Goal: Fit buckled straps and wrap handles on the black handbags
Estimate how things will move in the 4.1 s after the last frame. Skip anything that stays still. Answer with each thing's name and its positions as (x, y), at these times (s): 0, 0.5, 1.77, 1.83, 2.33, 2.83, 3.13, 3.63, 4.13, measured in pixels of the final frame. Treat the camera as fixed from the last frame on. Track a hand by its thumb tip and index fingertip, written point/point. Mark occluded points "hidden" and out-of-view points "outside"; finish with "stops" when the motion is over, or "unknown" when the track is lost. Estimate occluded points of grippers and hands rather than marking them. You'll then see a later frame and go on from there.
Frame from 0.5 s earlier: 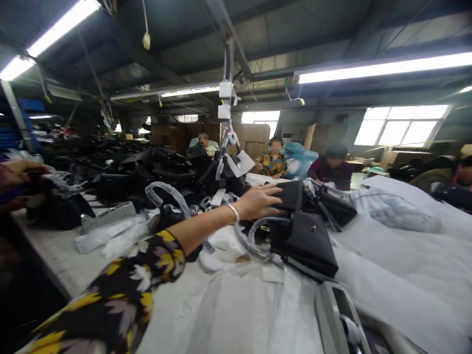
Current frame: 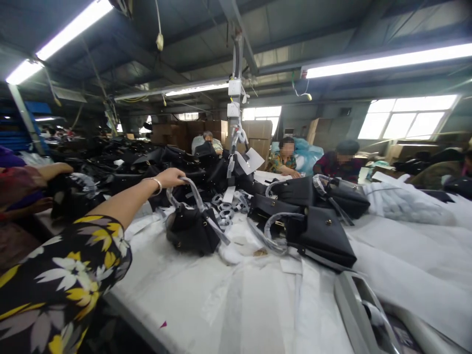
black handbag with wrapped handle: (193, 226) (188, 254) hidden hidden hidden (262, 328) outside outside outside
coiled plastic-wrapped strap: hidden hidden hidden hidden hidden hidden (260, 267) (269, 274) (271, 280)
left hand: (192, 186)/(183, 187) (213, 167)/(212, 171) unknown

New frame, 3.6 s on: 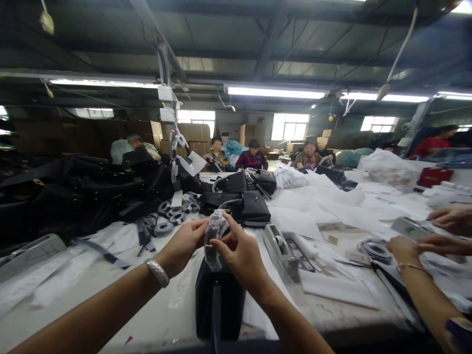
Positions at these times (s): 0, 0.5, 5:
right hand: (215, 242)/(221, 215) (217, 244)/(222, 217) (343, 257)/(341, 258)

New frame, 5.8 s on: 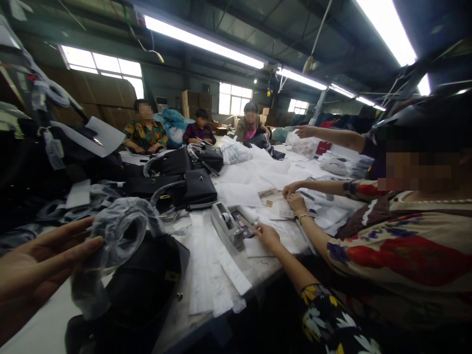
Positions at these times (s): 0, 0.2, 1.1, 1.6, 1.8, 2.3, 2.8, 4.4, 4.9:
black handbag with wrapped handle: hidden (131, 310) outside outside outside outside outside (117, 323) (109, 323)
coiled plastic-wrapped strap: hidden (129, 233) (121, 237) (118, 235) (113, 237) (111, 237) (117, 232) (99, 250) (102, 249)
small tan paper strip: (247, 223) (249, 212) (108, 260) (71, 250) (64, 251) (90, 261) (94, 263) (82, 271) (83, 270)
right hand: (256, 231)/(257, 232) (251, 224)/(249, 227) (115, 256)/(118, 272) (105, 258)/(108, 268) (105, 256)/(111, 269) (102, 266)/(98, 253) (113, 253)/(115, 245) (221, 220)/(222, 223) (237, 217)/(237, 222)

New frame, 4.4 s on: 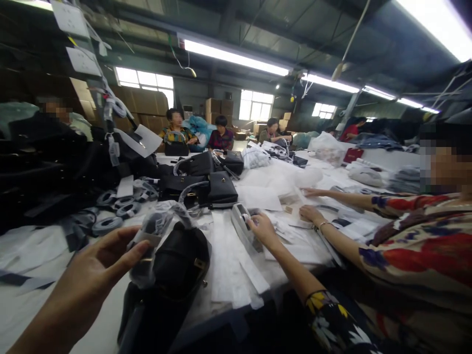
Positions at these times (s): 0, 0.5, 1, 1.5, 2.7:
black handbag with wrapped handle: (168, 285) (164, 283) (164, 293) (143, 330) (147, 319)
coiled plastic-wrapped strap: (156, 228) (159, 228) (158, 227) (166, 229) (162, 229)
small tan paper strip: (146, 242) (147, 241) (149, 243) (156, 249) (151, 247)
piece of clear tape: hidden (254, 220) (261, 247) (167, 248) hidden
left hand: (152, 240)/(147, 231) (150, 241)/(149, 230) (154, 239)/(150, 232) (165, 245)/(162, 234) (153, 247)/(157, 234)
right hand: (242, 219)/(243, 223) (257, 218)/(256, 223) (261, 243)/(263, 247) (173, 246)/(174, 257) (169, 244)/(155, 245)

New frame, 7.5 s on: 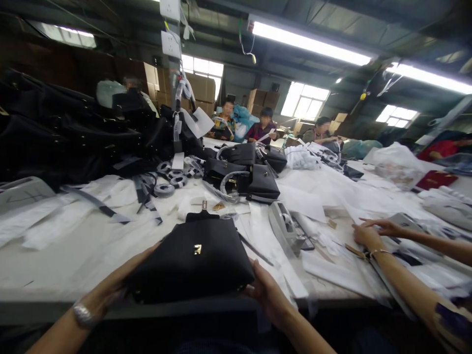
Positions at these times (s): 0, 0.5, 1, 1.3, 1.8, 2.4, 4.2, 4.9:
black handbag with wrapped handle: (193, 260) (195, 255) (196, 252) (197, 251) (210, 256) (204, 261) (202, 265) (202, 251)
white foam sheet: hidden hidden hidden hidden hidden hidden (314, 190) (203, 252)
right hand: (255, 258)/(239, 255) (239, 248)/(238, 234) (262, 231)/(252, 228) (239, 271)/(240, 234) (233, 293)/(226, 244) (226, 286)/(214, 261) (320, 195)/(319, 197) (211, 282)/(198, 256)

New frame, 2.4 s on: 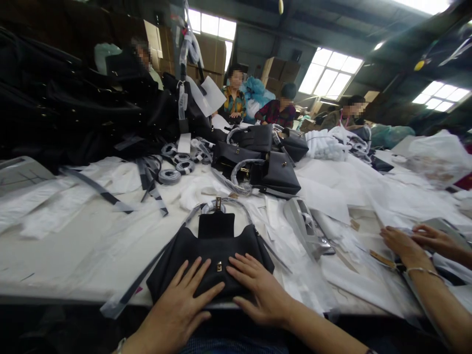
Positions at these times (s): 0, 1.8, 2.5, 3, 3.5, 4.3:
black handbag with wrapped handle: (212, 262) (210, 265) (211, 249) (214, 252) stops
white foam sheet: hidden (346, 189) (213, 257) (214, 259) (214, 255) (216, 254)
left hand: (201, 306)/(223, 285) (201, 291)/(225, 283) (202, 303)/(221, 286) (202, 327)/(220, 313) (210, 281)/(217, 260) (210, 280)/(217, 263)
right hand: (239, 300)/(226, 269) (354, 196)/(350, 197) (222, 292)/(207, 261) (208, 308)/(202, 264) (232, 262)/(223, 261) (228, 276)/(220, 272)

